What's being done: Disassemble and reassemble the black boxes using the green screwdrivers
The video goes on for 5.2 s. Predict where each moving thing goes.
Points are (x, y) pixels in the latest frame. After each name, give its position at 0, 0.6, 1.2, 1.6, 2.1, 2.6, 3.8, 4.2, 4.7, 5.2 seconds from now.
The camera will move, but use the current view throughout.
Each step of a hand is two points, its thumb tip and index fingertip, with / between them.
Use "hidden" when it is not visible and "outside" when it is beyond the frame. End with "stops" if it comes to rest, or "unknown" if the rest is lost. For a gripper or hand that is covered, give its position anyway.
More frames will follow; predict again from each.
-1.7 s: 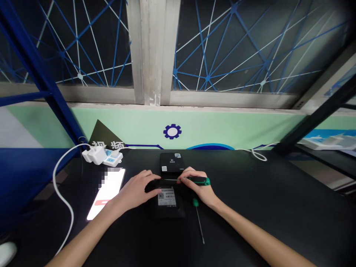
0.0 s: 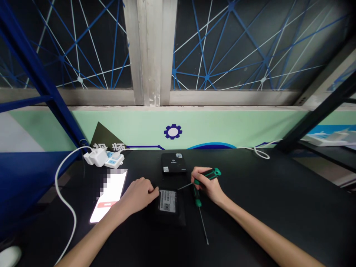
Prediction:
green and black screwdriver: (202, 179) (183, 171) stops
left hand: (160, 187)/(148, 206) (160, 185)/(146, 205) (160, 185)/(147, 203) (156, 182)/(150, 190) (157, 183)/(156, 184) stops
right hand: (191, 172)/(194, 184) (173, 172)/(180, 180) (171, 179)/(178, 179) (175, 180)/(175, 179) (177, 180)/(178, 176) (176, 181)/(177, 175) (179, 178)/(178, 176) (179, 178)/(177, 173) (179, 177)/(175, 176) (179, 178)/(177, 173)

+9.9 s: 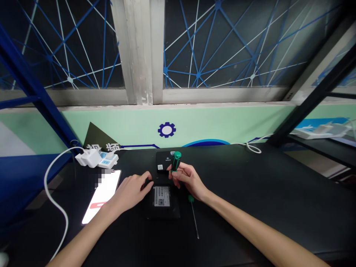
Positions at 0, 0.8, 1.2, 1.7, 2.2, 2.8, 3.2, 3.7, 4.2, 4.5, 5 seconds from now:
right hand: (172, 173)/(168, 170) (172, 174)/(169, 171) (171, 174)/(171, 171) (171, 175)/(171, 170) (171, 174)/(170, 171) (172, 173)/(173, 170) (175, 172)/(173, 169) (179, 169)/(175, 166) (168, 178)/(170, 169) (170, 174)/(169, 169) (169, 183)/(175, 177)

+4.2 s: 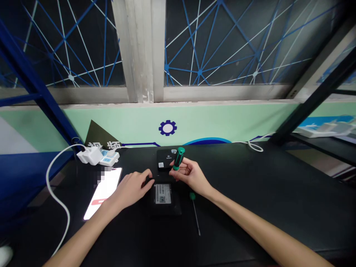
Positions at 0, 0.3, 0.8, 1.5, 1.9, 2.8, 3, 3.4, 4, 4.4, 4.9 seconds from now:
right hand: (169, 175)/(171, 167) (171, 171)/(169, 166) (169, 180)/(176, 174) (171, 174)/(168, 175) (171, 175)/(171, 167) (177, 163)/(178, 167) (175, 164)/(177, 171) (175, 164)/(176, 169) (167, 179)/(177, 174) (170, 177)/(172, 179) (170, 181)/(174, 176)

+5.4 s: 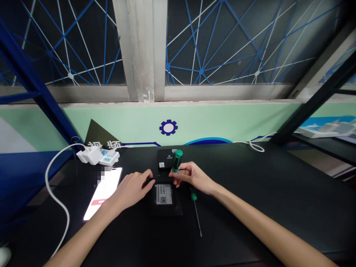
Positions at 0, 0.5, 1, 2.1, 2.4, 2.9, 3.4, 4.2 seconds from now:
green and black screwdriver: (176, 165) (178, 165) (187, 159) (180, 167) (180, 167) (240, 182) (255, 214) (233, 194)
left hand: (153, 180)/(150, 182) (153, 180)/(150, 182) (153, 180)/(152, 181) (160, 177)/(156, 184) (158, 176)/(154, 184) stops
right hand: (173, 176)/(171, 177) (173, 175)/(175, 176) (179, 163)/(179, 165) (187, 152)/(188, 161) (185, 151)/(190, 162) (230, 160)/(212, 168) (257, 187)/(223, 186) (234, 174)/(217, 175)

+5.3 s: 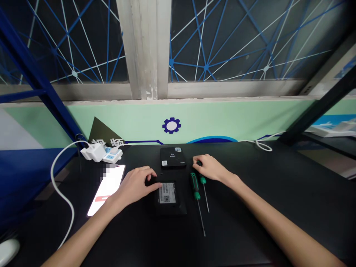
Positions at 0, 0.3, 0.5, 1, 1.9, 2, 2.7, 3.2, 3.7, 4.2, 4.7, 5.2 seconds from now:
green and black screwdriver: (203, 179) (203, 179) (205, 174) (195, 166) (183, 164) stops
left hand: (161, 183)/(155, 180) (158, 185)/(147, 188) (157, 188)/(143, 195) (160, 187)/(145, 205) (160, 181)/(143, 190) (160, 181)/(143, 190) (158, 180)/(143, 187) (158, 181)/(150, 183) (157, 181)/(155, 178) stops
right hand: (195, 164)/(199, 169) (195, 162)/(200, 168) (196, 157)/(204, 163) (198, 147)/(203, 157) (179, 165)/(176, 162) (180, 164)/(176, 162) (176, 174)/(176, 171) (177, 174)/(179, 170) (180, 173)/(178, 167) (180, 171)/(177, 170) (180, 172)/(180, 168) (180, 172)/(176, 168)

